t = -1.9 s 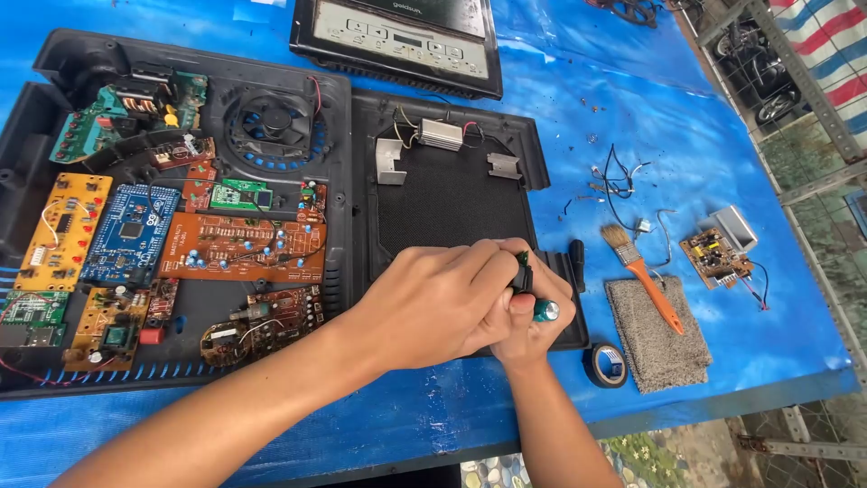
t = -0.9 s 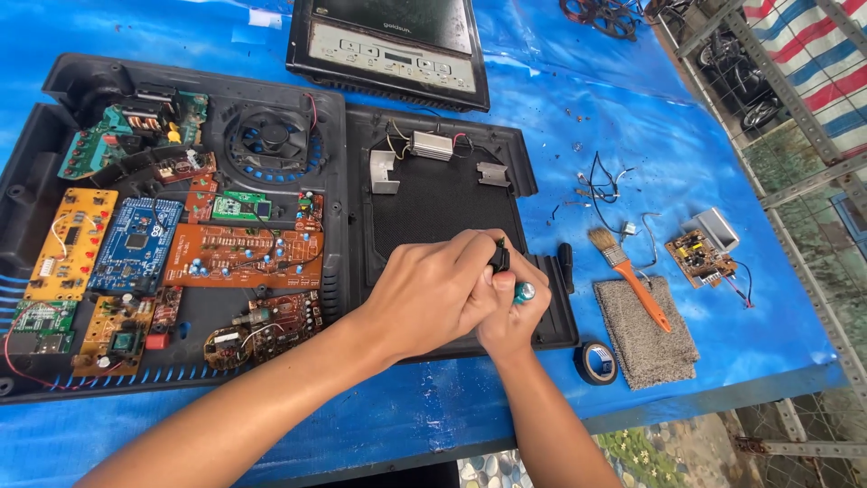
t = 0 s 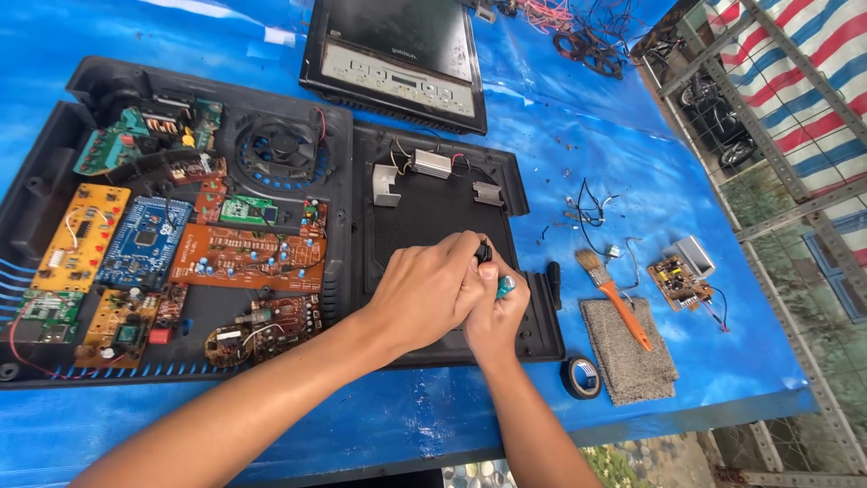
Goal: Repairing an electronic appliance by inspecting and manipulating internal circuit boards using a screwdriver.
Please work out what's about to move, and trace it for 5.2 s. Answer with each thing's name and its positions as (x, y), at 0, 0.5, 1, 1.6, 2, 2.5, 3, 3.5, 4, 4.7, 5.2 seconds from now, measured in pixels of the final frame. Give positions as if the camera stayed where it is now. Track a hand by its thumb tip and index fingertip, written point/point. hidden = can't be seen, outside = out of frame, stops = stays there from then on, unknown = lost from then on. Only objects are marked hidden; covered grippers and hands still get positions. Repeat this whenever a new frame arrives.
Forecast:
small green circuit board with black component: (484, 252) (481, 246) (479, 243) (485, 247) (482, 257) (479, 258) (479, 261) (501, 272) (501, 281) (510, 278) (494, 278)
teal-handled screwdriver: (504, 287) (502, 283) (499, 280) (517, 280) (515, 288) (512, 290) (513, 285) (532, 278) (538, 282) (536, 283) (529, 276)
left hand: (468, 265)/(471, 254) (466, 265)/(471, 252) (486, 260)/(460, 269) (478, 253)/(464, 262) (474, 256)/(460, 267) (473, 260)/(456, 275) (471, 263)/(453, 288) (491, 259)/(454, 279) (505, 315)/(485, 325) (501, 284)/(501, 290) (478, 312)/(521, 252)
right hand: (490, 262)/(458, 279) (494, 259)/(459, 275) (482, 255)/(486, 300) (489, 261)/(488, 225) (478, 265)/(481, 235) (482, 265)/(474, 238) (480, 268)/(469, 248) (515, 270)/(472, 260) (523, 276)/(476, 267) (520, 276)/(478, 271) (510, 273)/(477, 251)

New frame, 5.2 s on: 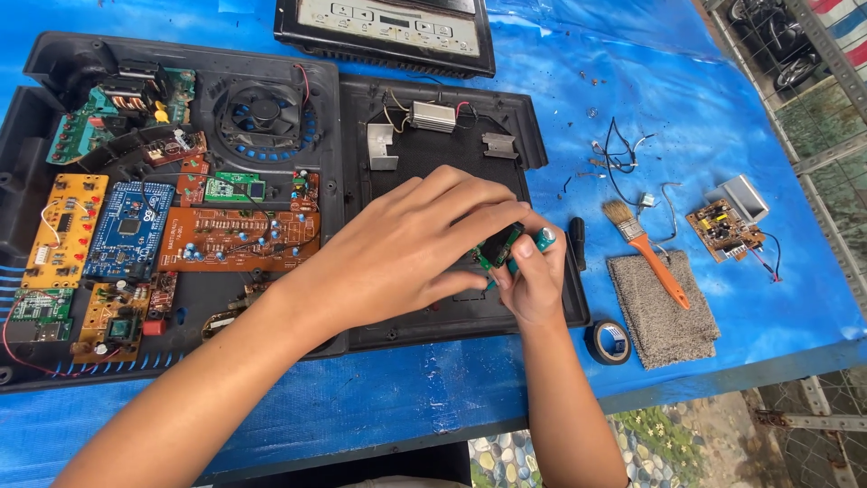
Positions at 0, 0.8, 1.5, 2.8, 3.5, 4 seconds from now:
small green circuit board with black component: (497, 247) (496, 249) (400, 412) (386, 397) (388, 396) (395, 399)
teal-handled screwdriver: (539, 241) (543, 245) (560, 266) (498, 404) (533, 383) (504, 395)
left hand: (481, 286)/(525, 216) (491, 260)/(501, 248) (386, 412)/(415, 407) (394, 421)/(386, 377) (386, 420)/(388, 373) (404, 416)/(399, 373)
right hand: (516, 240)/(479, 215) (525, 239)/(491, 238) (596, 246)/(545, 278) (543, 408)/(483, 420) (582, 396)/(526, 382) (562, 414)/(508, 399)

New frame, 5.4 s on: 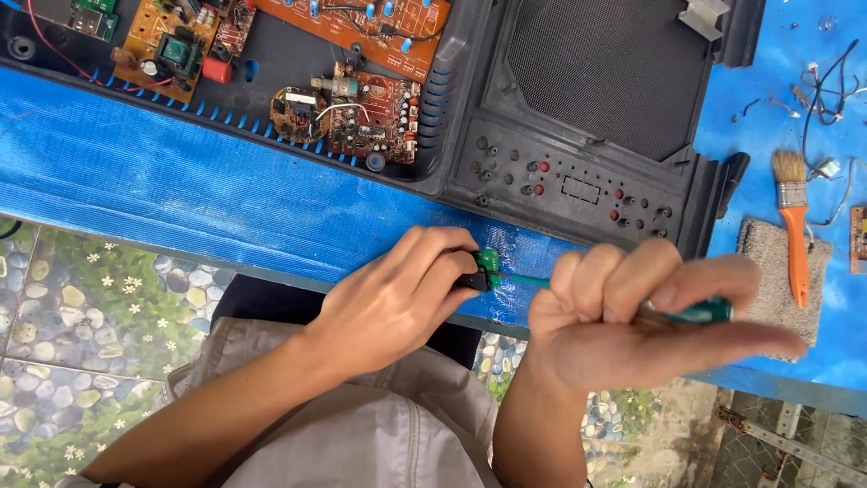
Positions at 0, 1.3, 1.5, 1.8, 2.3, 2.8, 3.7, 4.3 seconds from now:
small green circuit board with black component: (481, 270) (500, 278) (502, 273) (503, 266) (509, 262) (512, 259) (512, 271) (512, 278)
teal-handled screwdriver: (664, 306) (773, 381) (762, 401) (715, 378) (711, 363) (702, 379) (682, 367) (771, 400)
left hand: (476, 287)/(463, 268) (495, 302)/(515, 250) (500, 296)/(504, 247) (498, 291)/(509, 239) (510, 289)/(509, 266) (509, 287)/(510, 265) (468, 279)/(486, 284) (483, 283)/(487, 285)
right hand: (753, 350)/(659, 306) (858, 439)/(760, 393) outside/(744, 414) (811, 446)/(699, 382) (811, 427)/(699, 366) (802, 454)/(688, 372) (754, 402)/(663, 359) (848, 456)/(746, 400)

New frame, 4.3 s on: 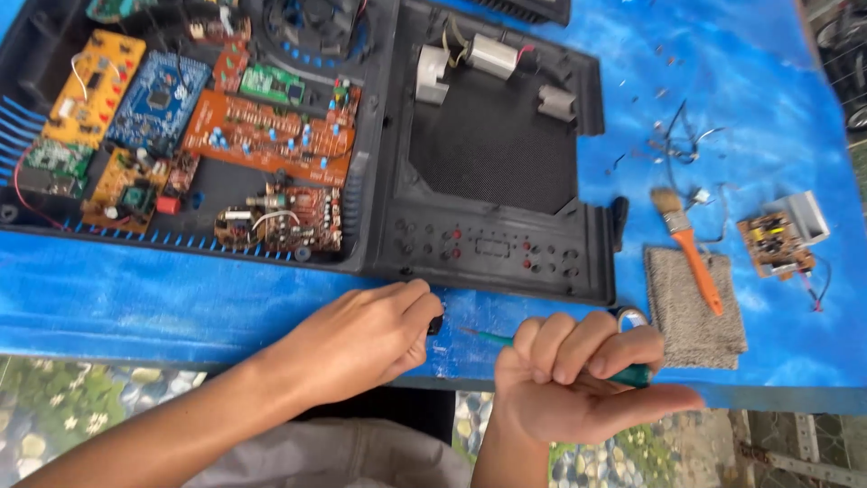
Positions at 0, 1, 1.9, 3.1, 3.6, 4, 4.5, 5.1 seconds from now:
teal-handled screwdriver: (610, 369) (522, 354) (444, 383) (442, 377) (448, 354) (453, 384) (444, 363) (444, 356)
left hand: (411, 332)/(413, 332) (411, 331)/(412, 330) (406, 325)/(414, 341) (416, 323)/(421, 335) (414, 328)/(420, 338) (420, 326)/(426, 335) (418, 323)/(427, 336) (419, 322)/(433, 330)
right hand: (666, 398)/(594, 373) (656, 381)/(569, 388) (399, 453)/(421, 476) (405, 432)/(425, 473) (442, 396)/(465, 438) (462, 410)/(485, 427) (417, 424)/(441, 466) (403, 429)/(440, 458)

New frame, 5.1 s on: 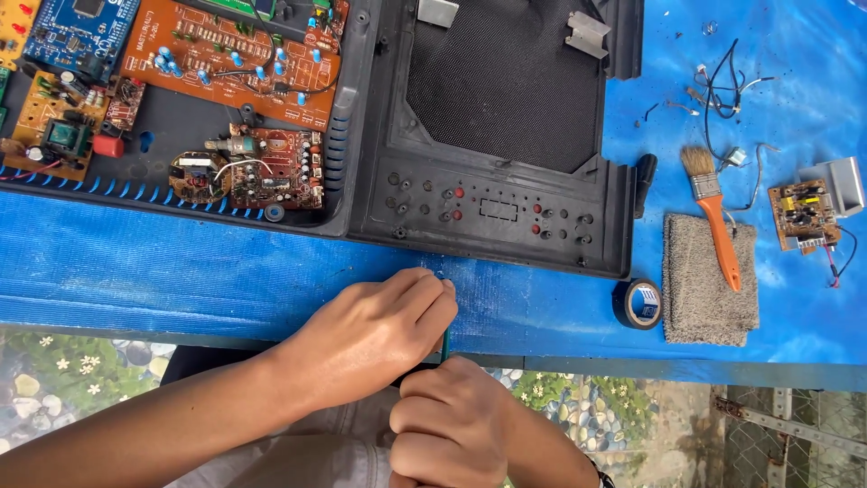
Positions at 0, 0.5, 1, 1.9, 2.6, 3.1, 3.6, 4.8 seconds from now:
small green circuit board with black component: hidden hidden hidden (462, 295) (448, 293) (417, 301) (436, 317) (432, 320)
teal-handled screwdriver: (444, 352) (450, 348) (446, 348) (592, 301) (589, 281) (602, 268) (583, 307) (574, 314)
left hand: (417, 301)/(432, 311) (417, 301)/(432, 312) (410, 299)/(432, 314) (470, 341)/(454, 282) (431, 294)/(454, 280) (430, 320)/(430, 309) (421, 315)/(426, 318) (427, 317)/(416, 333)
right hand: (394, 441)/(435, 465) (425, 431)/(465, 465) (416, 415)/(448, 470) (674, 317)/(568, 308) (650, 290)/(560, 285) (669, 278)/(582, 280) (654, 319)/(558, 317) (649, 329)/(546, 326)

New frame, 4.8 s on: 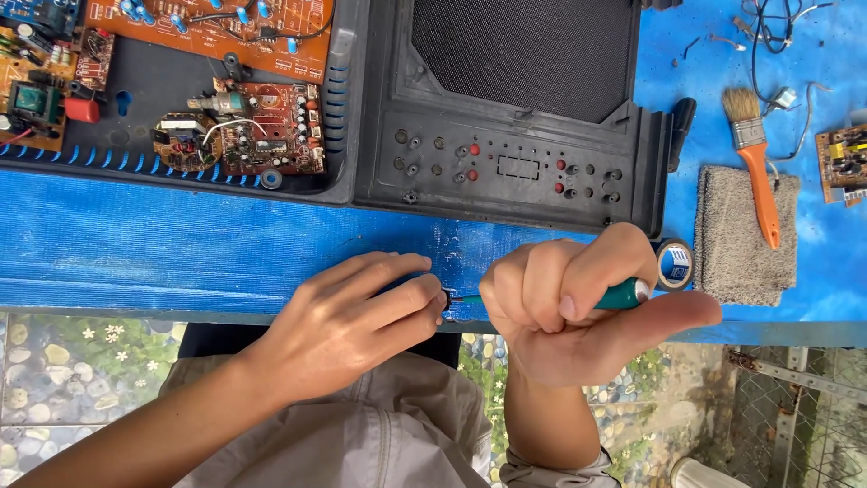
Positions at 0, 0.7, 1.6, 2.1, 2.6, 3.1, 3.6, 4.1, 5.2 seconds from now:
small green circuit board with black component: (442, 297) (441, 301) (439, 302) (440, 303) (441, 302) (441, 301) (442, 303) (445, 318) (427, 311)
teal-handled screwdriver: (607, 296) (597, 310) (591, 297) (570, 298) (567, 295) (569, 288) (569, 294) (570, 318) (579, 321)
left hand: (435, 294)/(424, 311) (428, 296)/(423, 317) (429, 300)/(416, 315) (420, 297)/(416, 315) (418, 298)/(420, 313) (415, 297)/(421, 312) (413, 297)/(422, 314) (429, 328)/(432, 326) (433, 335)/(436, 304)
right hand: (700, 314)/(573, 309) (686, 333)/(561, 326) (681, 308)/(551, 311) (654, 309)/(531, 311) (651, 307)/(530, 308) (645, 298)/(530, 301) (641, 305)/(529, 306) (641, 324)/(528, 327) (641, 326)/(534, 329)

